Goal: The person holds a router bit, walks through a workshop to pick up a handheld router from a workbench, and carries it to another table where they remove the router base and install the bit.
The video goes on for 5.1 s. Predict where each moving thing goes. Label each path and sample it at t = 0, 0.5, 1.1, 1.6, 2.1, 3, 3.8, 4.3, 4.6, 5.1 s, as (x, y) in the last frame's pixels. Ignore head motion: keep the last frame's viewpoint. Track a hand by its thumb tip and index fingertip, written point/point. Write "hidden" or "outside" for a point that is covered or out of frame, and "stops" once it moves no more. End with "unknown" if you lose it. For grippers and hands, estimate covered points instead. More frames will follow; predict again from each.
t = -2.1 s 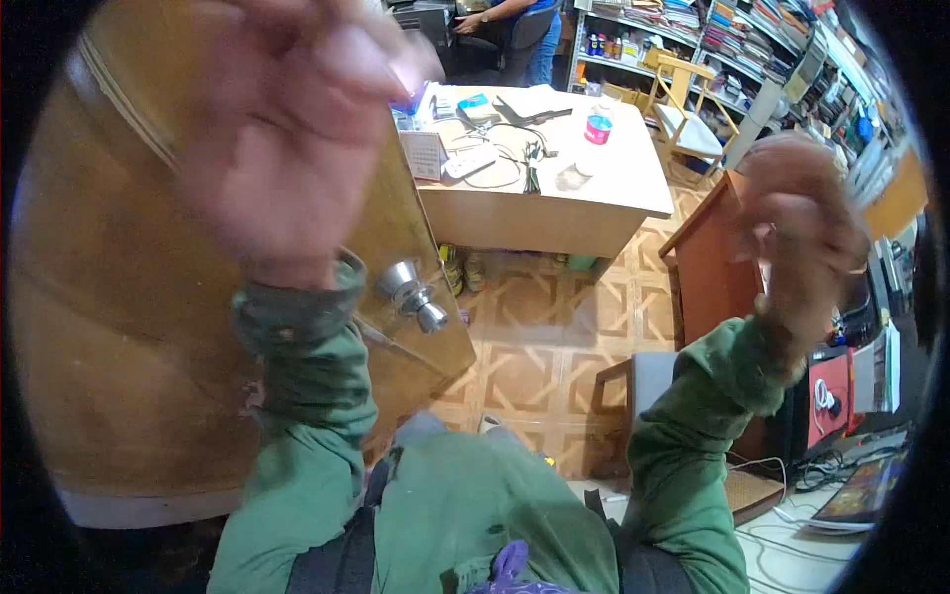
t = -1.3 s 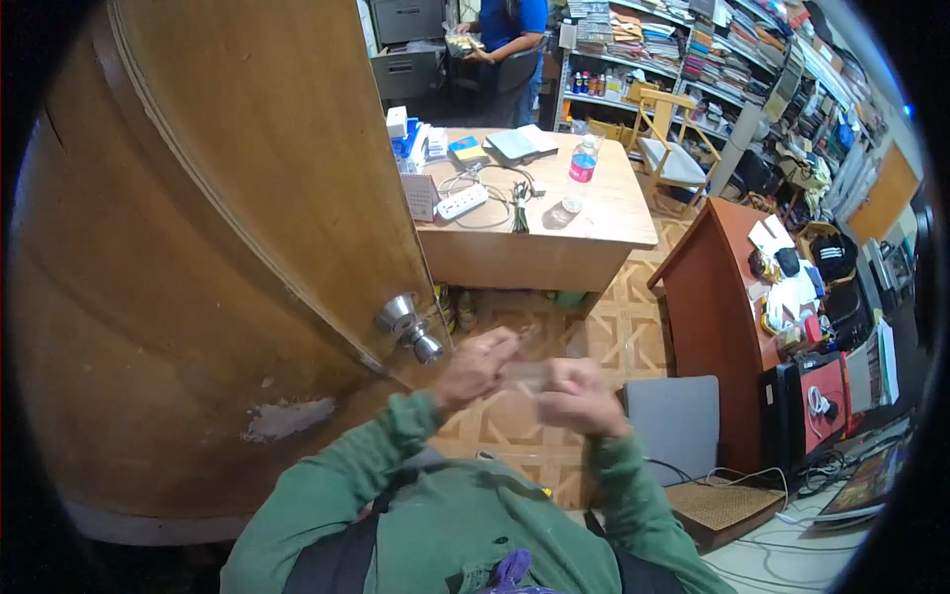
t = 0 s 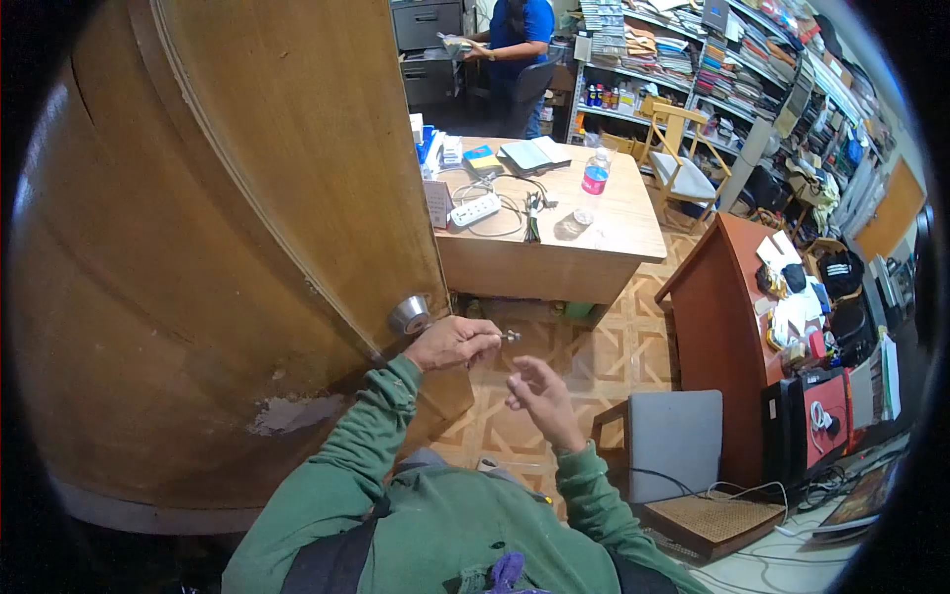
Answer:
small metal router bit: (509, 336) (520, 360) (529, 383) (540, 469) (548, 465) (535, 504) (537, 492) (542, 473) stops
brown wooden door with metal knob: (245, 267) (245, 267) (245, 267) (245, 267) (245, 267) (245, 267) (277, 259) (264, 261) (262, 264) (269, 267)
left hand: (495, 342)/(497, 350) (505, 362)/(508, 367) (502, 375)/(495, 366) (499, 369)/(493, 359) (495, 368)/(489, 361) (459, 395)/(463, 400) (451, 342)/(475, 365) stops
right hand: (510, 384)/(513, 365) (516, 362)/(516, 352) (531, 381)/(530, 382) (538, 467)/(538, 470) (543, 463)/(541, 470) (529, 501)/(529, 504) (532, 485)/(533, 486) (537, 470)/(540, 472) stops

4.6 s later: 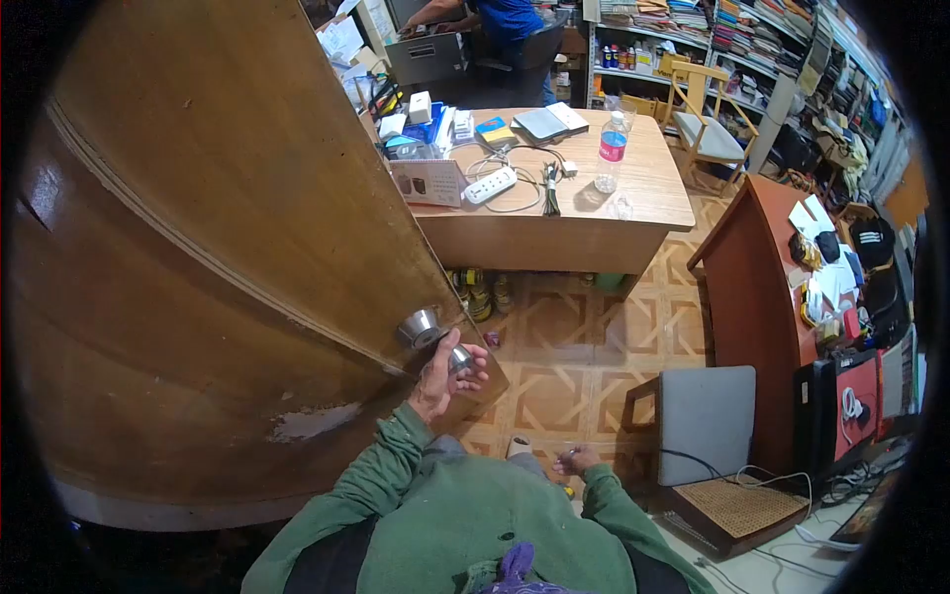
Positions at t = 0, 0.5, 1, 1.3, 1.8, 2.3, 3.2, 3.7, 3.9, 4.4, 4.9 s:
small metal router bit: (567, 456) (569, 460) (550, 478) (551, 480) (563, 476) (495, 544) outside hidden hidden hidden outside
brown wooden door with metal knob: (245, 282) (251, 284) (254, 288) (257, 284) (298, 303) (317, 358) (252, 382) (120, 483) (95, 496) (93, 524) (124, 542)
left hand: (450, 330)/(481, 355) (451, 332)/(482, 358) (453, 339)/(483, 366) (450, 338)/(479, 364) (454, 340)/(483, 367) (461, 344)/(478, 373) (457, 374)/(467, 406) (345, 486)/(358, 522) (325, 507)/(339, 541) (270, 561)/(284, 586) (273, 582)/outside
right hand: (560, 453)/(560, 455) (563, 458)/(562, 461) (547, 472)/(548, 472) (542, 473)/(542, 477) (558, 470)/(557, 472) (488, 540)/(490, 537) outside (360, 593)/outside outside outside outside

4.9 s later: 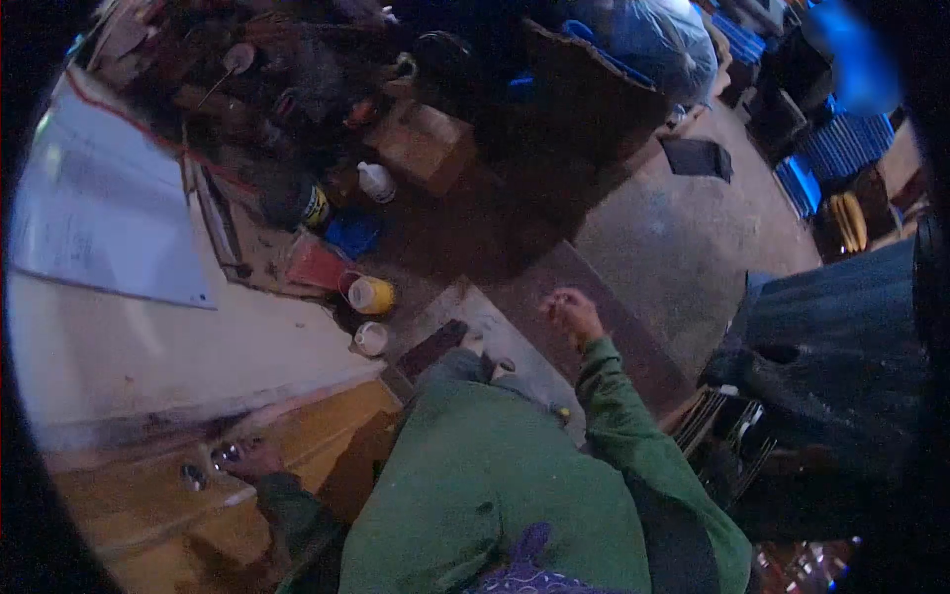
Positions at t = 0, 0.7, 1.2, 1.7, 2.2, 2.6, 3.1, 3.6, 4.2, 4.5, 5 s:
small metal router bit: (560, 301) (683, 224) (751, 245) (774, 249) (768, 220) (811, 214) (839, 209) (869, 224) (892, 249) (899, 267) (912, 309)
left hand: (220, 449)/(228, 438) (656, 222)/(655, 229) (745, 238)/(739, 244) (773, 240)/(766, 245) (769, 216)/(766, 221) (808, 210)/(806, 213) (837, 205)/(836, 207) (867, 219)/(866, 221) (891, 245)/(890, 247) (899, 264)/(898, 266) (912, 306)/(912, 307)
right hand: (556, 299)/(553, 295) (684, 225)/(685, 223) (754, 245)/(753, 242) (777, 250)/(775, 249) (769, 223)/(765, 225) (814, 214)/(812, 214) (842, 210)/(839, 214) (870, 225)/(870, 227) (893, 251)/(892, 253) (899, 270)/(899, 270) (912, 310)/(911, 310)

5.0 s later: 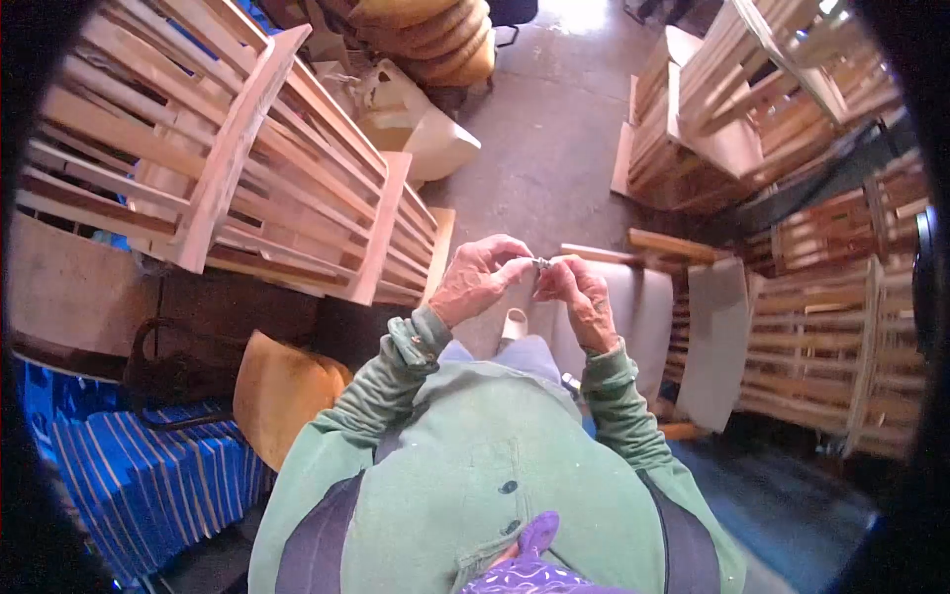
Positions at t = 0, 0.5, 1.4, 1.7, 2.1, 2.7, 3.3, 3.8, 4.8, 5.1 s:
small metal router bit: (540, 264) (564, 82) outside outside outside outside outside outside outside outside
left hand: (527, 261)/(527, 259) (554, 80)/(554, 81) outside outside outside outside outside outside outside outside
right hand: (554, 266)/(546, 264) (575, 82)/(570, 86) outside outside outside outside outside outside outside outside

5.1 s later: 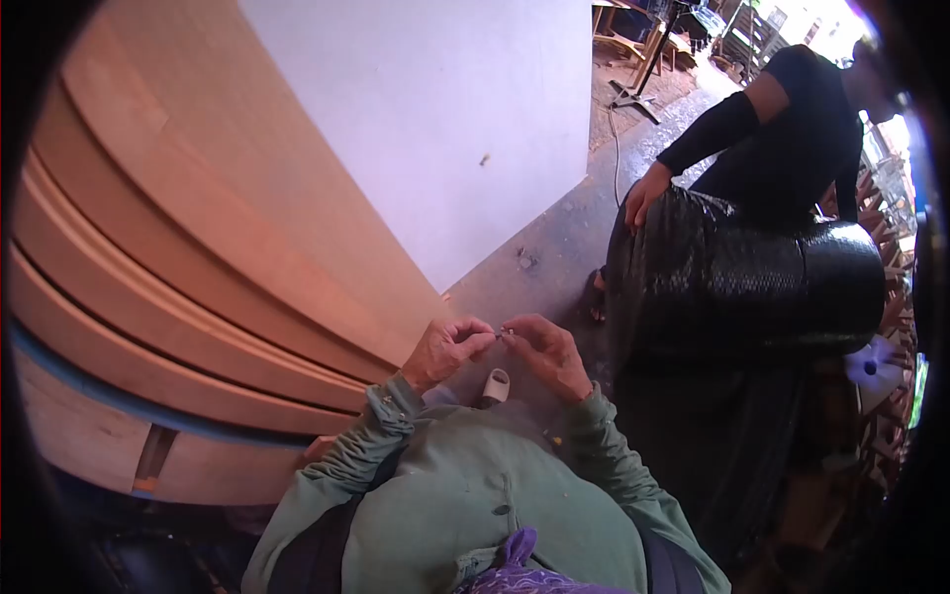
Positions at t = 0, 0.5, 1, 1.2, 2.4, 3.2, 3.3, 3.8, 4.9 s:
small metal router bit: (502, 333) (550, 191) (616, 118) (637, 117) (675, 63) (628, 14) (613, 7) outside outside
left hand: (490, 338)/(493, 340) (538, 191)/(540, 197) (576, 96)/(577, 101) (609, 106)/(610, 112) (645, 47)/(644, 53) (615, 24)/(614, 29) (605, 16)/(604, 21) outside outside
right hand: (509, 342)/(508, 328) (555, 190)/(553, 187) (621, 117)/(620, 121) (640, 118)/(640, 118) (679, 63)/(678, 65) (631, 15)/(629, 15) (618, 7)/(615, 8) outside outside

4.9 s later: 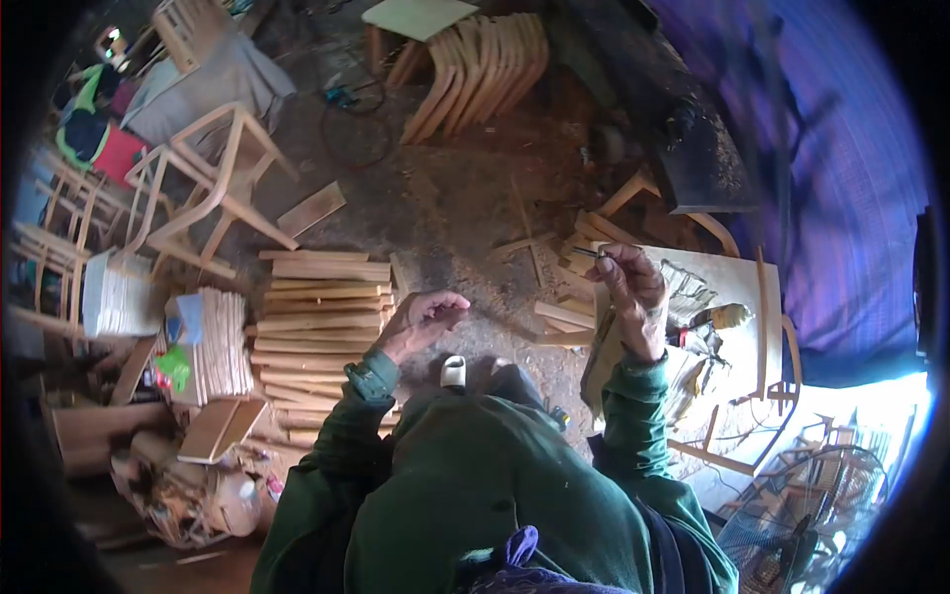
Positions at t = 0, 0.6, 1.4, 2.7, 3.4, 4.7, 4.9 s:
small metal router bit: (589, 254) (623, 129) (675, 145) (680, 159) (684, 154) (693, 131) (693, 131)
gray handheld router with wrapped cord: (680, 131) (680, 131) (678, 123) (676, 143) (671, 121) (660, 106) (659, 107)
left hand: (463, 319)/(467, 308) (526, 184)/(526, 188) (690, 122)/(667, 103) (672, 111)/(676, 116) (683, 95)/(688, 116) (679, 74)/(696, 95) (679, 76)/(695, 96)
right hand: (604, 263)/(602, 253) (634, 134)/(630, 134) (680, 154)/(679, 156) (686, 161)/(682, 169) (690, 162)/(689, 165) (675, 122)/(669, 127) (674, 124)/(668, 130)

